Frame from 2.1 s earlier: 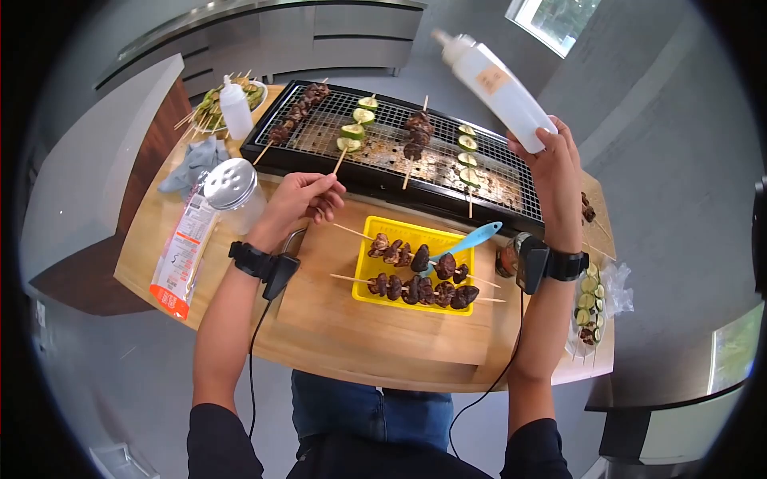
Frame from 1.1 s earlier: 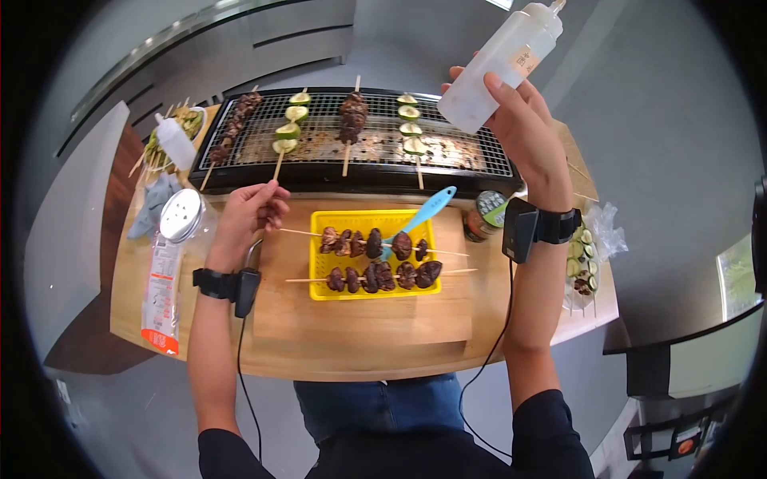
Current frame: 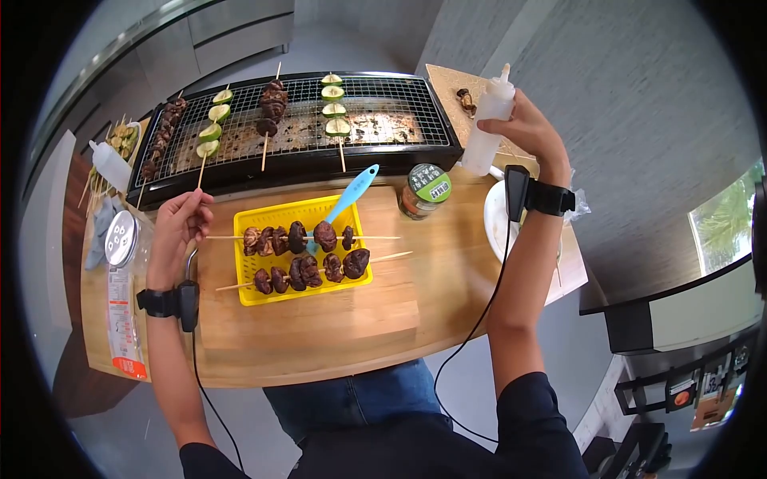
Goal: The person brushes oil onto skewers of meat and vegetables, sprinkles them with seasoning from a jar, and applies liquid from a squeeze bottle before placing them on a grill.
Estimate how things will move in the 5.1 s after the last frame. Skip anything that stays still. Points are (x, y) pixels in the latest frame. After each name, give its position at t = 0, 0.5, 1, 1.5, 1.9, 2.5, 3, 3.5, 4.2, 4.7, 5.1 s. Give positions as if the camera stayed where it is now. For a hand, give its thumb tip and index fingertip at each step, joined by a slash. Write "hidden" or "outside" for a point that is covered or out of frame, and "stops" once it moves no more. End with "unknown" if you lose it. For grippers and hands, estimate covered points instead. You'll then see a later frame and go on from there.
translucent squeeze bottle with orange label: (489, 126) (488, 146) (494, 153) stops
clear shaker jar with perforated metal lid: (129, 242) (129, 242) (129, 242) (129, 242) (129, 242) (139, 244) (202, 151) (314, 112) (298, 122) (289, 125) (268, 112)
left hand: (195, 190)/(208, 202) (195, 190)/(208, 202) (196, 190)/(208, 202) (197, 189)/(203, 221) (176, 198)/(179, 211) (144, 254)/(113, 206) (193, 141)/(161, 80) (281, 182)/(253, 28) (264, 148)/(254, 46) (289, 212)/(238, 18) (289, 212)/(235, 8)
right hand: (484, 122)/(491, 97) (493, 131)/(504, 106) (502, 137)/(514, 106) (498, 118)/(515, 100) (446, 110)/(457, 83) (411, 143)/(412, 111) (330, 147)/(329, 79) (329, 195)/(323, 76) (373, 103)/(305, 93) (398, 88)/(324, 94) (366, 82)/(311, 86)

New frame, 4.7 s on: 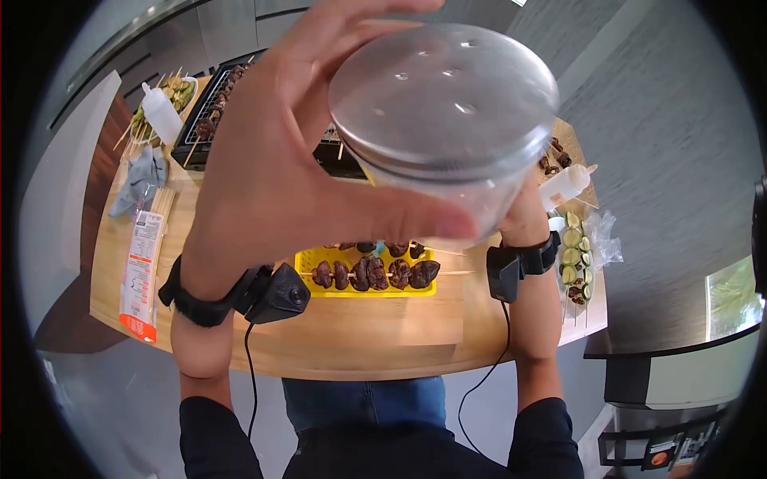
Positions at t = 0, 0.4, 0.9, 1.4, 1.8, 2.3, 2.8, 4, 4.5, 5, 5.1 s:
clear shaker jar with perforated metal lid: (441, 132) (426, 110) (451, 93) (445, 104) (451, 110) (447, 109) (430, 98) (381, 141) (384, 137) (514, 84) (529, 82)
left hand: (444, 224)/outside (449, 226)/outside (397, 173)/outside (372, 176)/(395, 10) (365, 182)/(425, 12) (365, 180)/(426, 23) (400, 149)/(379, 13) (380, 111)/(369, 62) (398, 141)/(387, 71) (290, 95)/(306, 93) (270, 122)/(287, 124)
right hand: (526, 123)/(460, 107) (505, 110)/(439, 92) (451, 179)/(468, 64) (448, 162)/(491, 66) (452, 162)/(502, 80) (449, 163)/(496, 79) (446, 188)/(447, 83) (449, 166)/(410, 107) (401, 214)/(405, 96) (534, 119)/(494, 68) (560, 114)/(502, 67)

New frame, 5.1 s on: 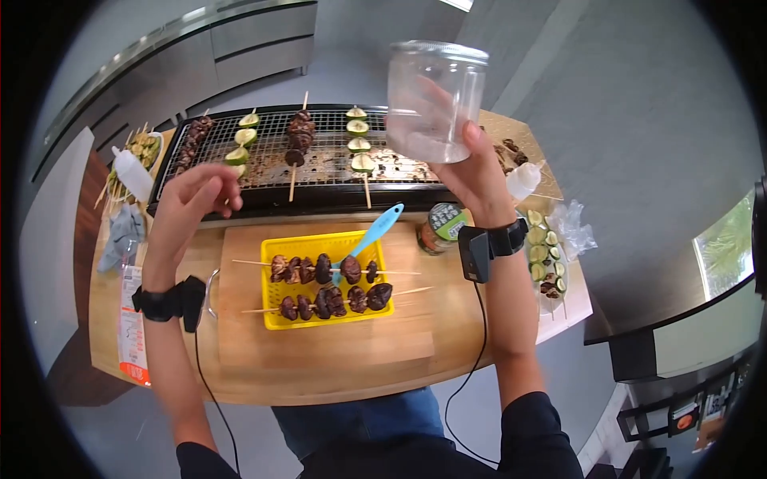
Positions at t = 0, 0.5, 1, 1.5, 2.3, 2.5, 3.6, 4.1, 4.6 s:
clear shaker jar with perforated metal lid: (434, 102) (439, 104) (422, 106) (422, 111) (412, 115) (407, 117) (409, 113) (403, 128) (382, 225)
left hand: (219, 181)/(236, 178) (244, 242)/(249, 248) (246, 266)/(249, 256) (245, 248)/(246, 247) (245, 244)/(248, 248) (245, 244)/(248, 248) (245, 244)/(248, 248) (246, 244)/(246, 250) (246, 247)/(236, 266)
right hand: (470, 126)/(419, 89) (499, 98)/(413, 91) (452, 102)/(431, 102) (451, 102)/(432, 104) (433, 113)/(436, 98) (424, 120)/(434, 97) (418, 126)/(441, 92) (425, 120)/(424, 102) (411, 207)/(377, 170)

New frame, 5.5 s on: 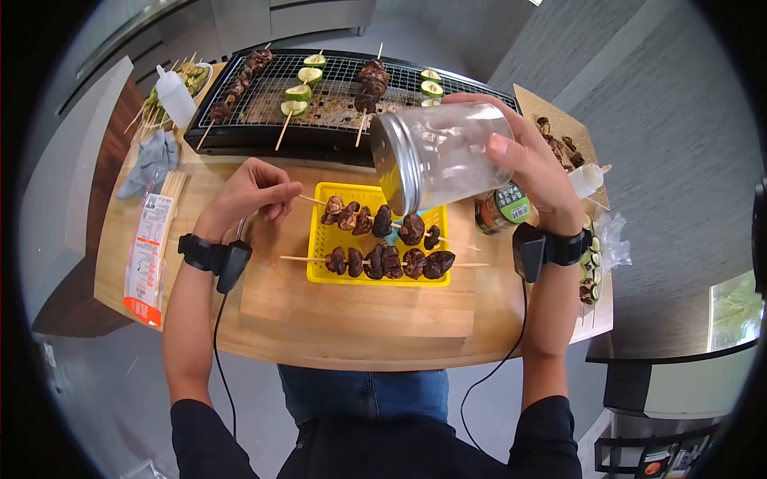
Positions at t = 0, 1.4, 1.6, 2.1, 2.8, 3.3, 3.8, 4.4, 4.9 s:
clear shaker jar with perforated metal lid: (441, 156) (484, 62) (495, 80) (505, 106) (470, 101) (493, 99) (483, 95) (368, 60) (310, 56)
left hand: (299, 187)/(283, 208) (287, 177)/(293, 197) (285, 174)/(292, 196) (289, 175)/(294, 197) (290, 177)/(293, 199) (283, 177)/(285, 191) (392, 106)/(388, 96) (355, 115)/(342, 39) (295, 91)/(293, 30)
right hand: (485, 141)/(453, 107) (546, 80)/(462, 74) (548, 102)/(477, 73) (519, 197)/(495, 78) (492, 174)/(473, 81) (519, 154)/(480, 82) (504, 146)/(466, 83) (447, 145)/(459, 81) (490, 181)/(495, 142)

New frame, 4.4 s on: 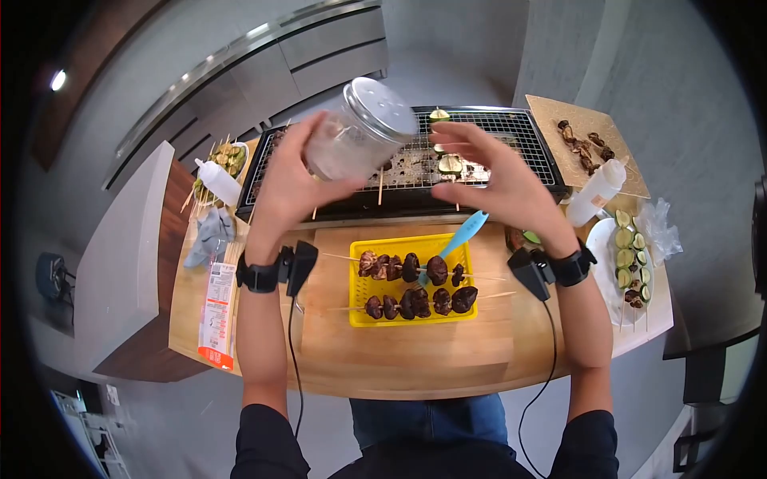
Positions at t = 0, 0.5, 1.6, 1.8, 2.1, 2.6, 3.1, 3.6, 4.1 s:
clear shaker jar with perforated metal lid: (357, 134) (316, 136) (326, 141) (312, 144) (286, 138) (279, 145) (254, 148) (268, 133) (260, 146)
left hand: (358, 186)/(333, 120) (313, 169)/(295, 117) (318, 181)/(308, 120) (306, 181)/(295, 123) (281, 170)/(267, 118) (271, 180)/(261, 125) (249, 178)/(231, 132) (269, 170)/(247, 122) (279, 189)/(253, 150)
right hand: (440, 194)/(440, 129) (503, 211)/(502, 170) (518, 231)/(539, 201) (517, 234)/(534, 208) (517, 234)/(528, 207) stops

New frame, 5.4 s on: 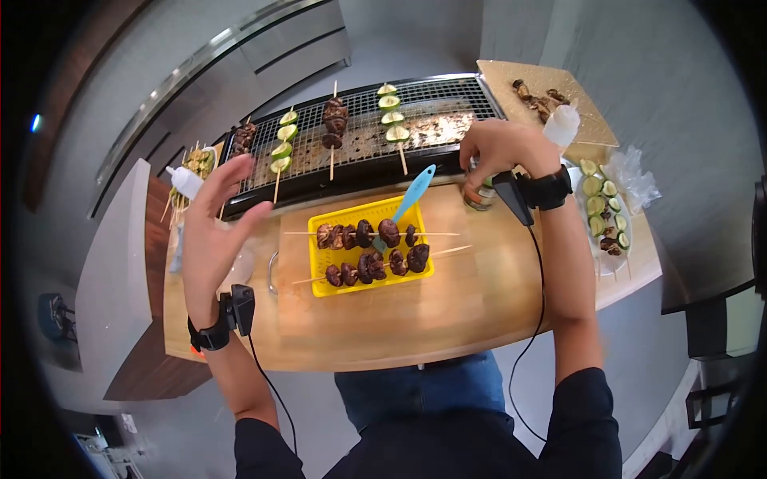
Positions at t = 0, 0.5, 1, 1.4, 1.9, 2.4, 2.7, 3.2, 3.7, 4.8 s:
seasoning jar with green and black label: (481, 189) (373, 158) (343, 140) (353, 148) (344, 139) stops
left hand: (260, 207)/(233, 159) (383, 210)/(360, 131) (365, 189)/(337, 125) (378, 204)/(346, 132) (370, 187)/(326, 114) (368, 186)/(323, 119) (369, 186)/(324, 121) (369, 185)/(326, 122) (368, 187)/(327, 121) (357, 167)/(325, 117)
right hand: (476, 183)/(474, 162) (407, 149)/(384, 113) (373, 124)/(366, 99) (375, 125)/(369, 106) (376, 116)/(361, 94) (381, 116)/(355, 95) (381, 117)/(357, 98) (380, 120)/(356, 99) (379, 117)/(357, 98) (378, 110)/(352, 95)

